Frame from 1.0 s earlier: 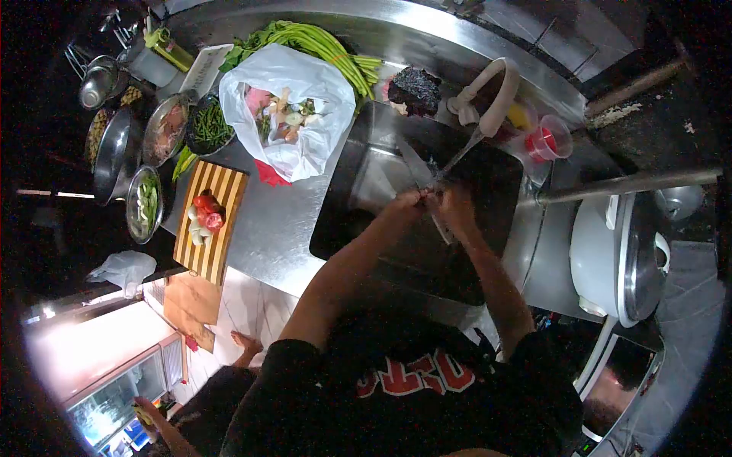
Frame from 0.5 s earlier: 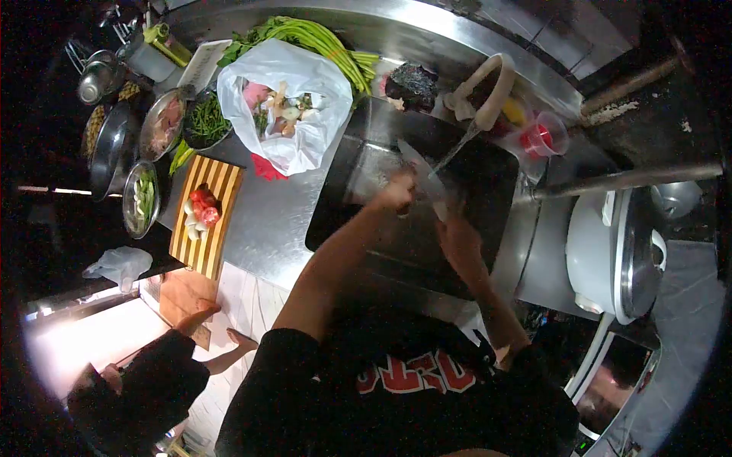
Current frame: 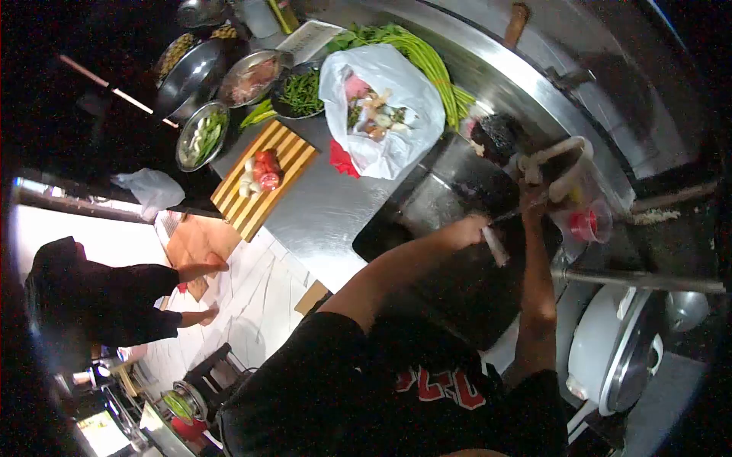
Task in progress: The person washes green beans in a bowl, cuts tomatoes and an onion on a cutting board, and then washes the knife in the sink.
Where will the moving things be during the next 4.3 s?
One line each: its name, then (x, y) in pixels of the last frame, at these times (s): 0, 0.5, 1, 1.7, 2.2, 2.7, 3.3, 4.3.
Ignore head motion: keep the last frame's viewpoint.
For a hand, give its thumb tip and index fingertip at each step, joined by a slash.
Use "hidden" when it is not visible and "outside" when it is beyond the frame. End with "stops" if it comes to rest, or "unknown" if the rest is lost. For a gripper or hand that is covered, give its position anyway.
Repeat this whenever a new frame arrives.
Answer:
white-handled kitchen knife: (484, 232) (464, 231) (503, 259) (518, 9) (497, 11) (480, 13) stops
steel bowl of cut green and white vegetables: (202, 136) (202, 136) (202, 136) (202, 136) (202, 136) (202, 136) (202, 136) (183, 152)
black bowl of green beans: (301, 90) (301, 90) (301, 90) (301, 90) (301, 90) (301, 90) (301, 90) (256, 109)
left hand: (485, 233)/(493, 228) (474, 244)/(480, 236) (445, 211)/(443, 211) (436, 267)/(445, 251) (442, 279)/(451, 263) (298, 233)/(299, 216) (193, 180)/(192, 176) (173, 180)/(168, 177)
right hand: (524, 176)/(531, 172) (488, 225)/(495, 218) (503, 311)/(518, 290) outside outside (379, 122)/(368, 102) (306, 112)/(310, 112) (274, 118)/(281, 109)

